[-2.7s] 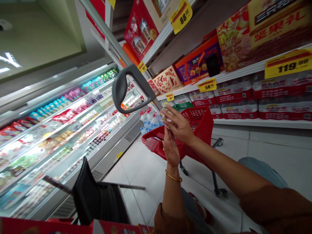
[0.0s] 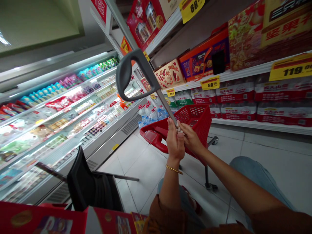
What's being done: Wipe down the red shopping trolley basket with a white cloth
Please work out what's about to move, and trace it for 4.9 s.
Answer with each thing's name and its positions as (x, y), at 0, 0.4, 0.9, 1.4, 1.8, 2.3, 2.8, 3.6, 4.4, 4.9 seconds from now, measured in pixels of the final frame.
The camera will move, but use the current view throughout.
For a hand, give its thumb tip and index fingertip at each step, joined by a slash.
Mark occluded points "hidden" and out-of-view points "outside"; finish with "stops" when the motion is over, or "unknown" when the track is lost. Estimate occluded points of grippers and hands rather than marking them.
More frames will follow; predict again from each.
white cloth: (179, 129) (182, 133) (186, 137) (189, 135) (189, 134) (180, 137) (176, 140) (183, 137) (191, 140) (189, 139)
red shopping trolley: (183, 129) (184, 128) (187, 127) (186, 126) (183, 126) (184, 130) (184, 129) (189, 127) (193, 125) (195, 126)
left hand: (180, 133)/(172, 118) (188, 137)/(175, 120) (195, 142)/(178, 121) (197, 146)/(184, 124) (189, 143)/(188, 129) (179, 147)/(178, 134) (173, 150)/(174, 138) (169, 155)/(178, 148) (182, 141)/(186, 132) (184, 140)/(185, 134)
right hand: (179, 133)/(177, 121) (182, 138)/(179, 126) (183, 149)/(179, 139) (188, 140)/(183, 132) (188, 134)/(183, 133) (180, 138)/(176, 137) (177, 142)/(173, 139) (182, 138)/(178, 133) (189, 141)/(191, 134) (187, 142)/(190, 134)

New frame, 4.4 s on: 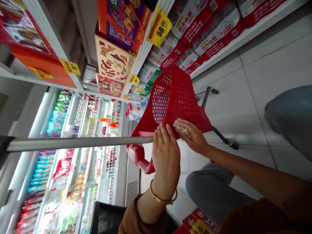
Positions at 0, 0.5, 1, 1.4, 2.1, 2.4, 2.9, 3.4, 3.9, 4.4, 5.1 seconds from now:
white cloth: (182, 129) (178, 130) (190, 125) (195, 125) (189, 127) (195, 127) (199, 127) (184, 128) (192, 131) (195, 127) (203, 128)
red shopping trolley: (171, 109) (175, 106) (177, 105) (177, 104) (178, 102) stops
left hand: (172, 142)/(168, 125) (172, 137)/(171, 126) (174, 136)/(171, 126) (175, 136)/(171, 126) (175, 134)/(171, 124) stops
right hand: (180, 132)/(176, 123) (180, 136)/(174, 125) (190, 131)/(185, 124) (195, 129)/(191, 123) (187, 137)/(184, 127) (194, 136)/(190, 127) (198, 133)/(194, 125) (183, 138)/(178, 126) (187, 141)/(185, 129) (194, 137)/(190, 128) (202, 132)/(198, 125)

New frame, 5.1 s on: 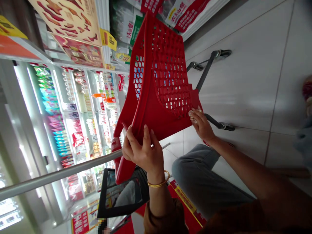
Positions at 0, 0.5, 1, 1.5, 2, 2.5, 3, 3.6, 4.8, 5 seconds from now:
white cloth: (194, 116) (184, 114) (163, 116) (167, 111) (177, 116) (174, 110) (162, 105) (162, 108) (138, 108) (138, 110)
red shopping trolley: (156, 86) (151, 89) (152, 87) (153, 87) (153, 86) (153, 86) (153, 87) (153, 88) (152, 89) (152, 91)
left hand: (151, 132)/(147, 125) (153, 131)/(145, 121) (158, 123)/(150, 109) (160, 122)/(148, 109) (161, 121)/(149, 110) (161, 121)/(149, 109) (160, 121)/(149, 111) (158, 122)/(150, 112) (153, 124)/(154, 120) (152, 126)/(153, 121)
right hand: (192, 121)/(189, 112) (182, 121)/(177, 111) (163, 122)/(154, 113) (166, 120)/(156, 114) (180, 122)/(171, 117) (175, 114)/(168, 104) (161, 115)/(151, 107) (166, 114)/(157, 105) (142, 116)/(130, 113) (144, 116)/(132, 114)

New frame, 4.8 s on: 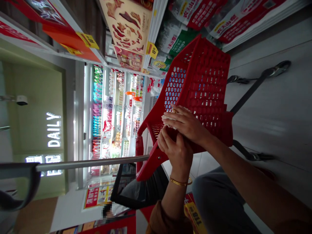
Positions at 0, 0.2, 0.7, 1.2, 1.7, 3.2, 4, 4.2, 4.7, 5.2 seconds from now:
white cloth: (169, 118) (168, 119) (171, 113) (168, 122) (170, 119) (177, 99) (175, 114) (181, 114) (198, 118) (197, 116)
red shopping trolley: (186, 103) (185, 104) (183, 103) (182, 107) (182, 105) (176, 109) (179, 105) (180, 104) (182, 103) (183, 103)
left hand: (179, 137)/(180, 132) (178, 138)/(180, 133) (179, 137)/(179, 133) (173, 141)/(167, 133) (176, 133)/(166, 122) (175, 128)/(168, 120) (176, 126)/(169, 117) (179, 124)/(168, 118) (184, 122)/(166, 118) (185, 123)/(174, 115)
right hand: (171, 126)/(161, 122) (172, 126)/(162, 122) (172, 116)/(165, 116) (169, 125)/(163, 124) (176, 125)/(166, 120) (181, 101)/(170, 100) (179, 122)/(170, 114) (184, 123)/(178, 114) (201, 124)/(195, 116) (202, 122)/(194, 113)

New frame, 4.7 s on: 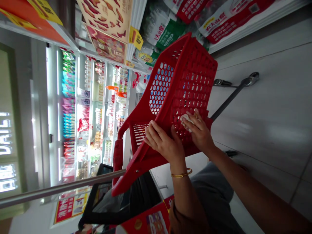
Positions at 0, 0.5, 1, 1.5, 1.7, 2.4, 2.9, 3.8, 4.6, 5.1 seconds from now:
white cloth: (187, 121) (186, 119) (175, 116) (184, 118) (180, 118) (195, 123) (177, 115) (193, 120) (187, 115) (198, 116)
left hand: (171, 125)/(151, 120) (173, 127)/(161, 117) (172, 126)/(161, 116) (180, 135)/(174, 120) (180, 136)/(175, 120) (179, 136)/(174, 119) (180, 135)/(174, 118) (185, 130)/(174, 118) stops
right hand: (189, 127)/(183, 118) (191, 125)/(183, 116) (180, 124)/(171, 115) (187, 125)/(179, 116) (182, 126)/(176, 116) (196, 130)/(191, 121) (179, 124)/(176, 113) (194, 124)/(188, 116) (188, 122)/(183, 112) (199, 122)/(195, 112)

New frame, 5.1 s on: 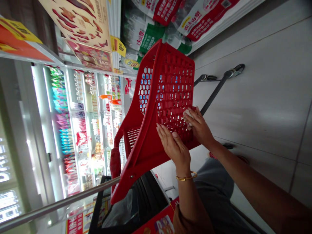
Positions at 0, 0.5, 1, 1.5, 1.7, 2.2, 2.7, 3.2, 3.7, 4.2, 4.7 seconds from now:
white cloth: (188, 116) (160, 114) (181, 114) (185, 115) (184, 115) (159, 113) (172, 114) (160, 114) (149, 113) (155, 110) (158, 110)
red shopping trolley: (158, 106) (158, 106) (157, 106) (157, 106) (157, 107) (157, 107) (156, 106) (156, 106) (153, 109) (150, 115) (147, 117)
right hand: (190, 121)/(184, 113) (165, 121)/(153, 115) (184, 117)/(177, 108) (187, 119)/(181, 110) (186, 118)/(179, 110) (163, 120)/(152, 115) (173, 120)/(165, 112) (162, 120)/(152, 114) (153, 119)/(143, 115) (159, 114)/(147, 109) (162, 114)/(151, 107)

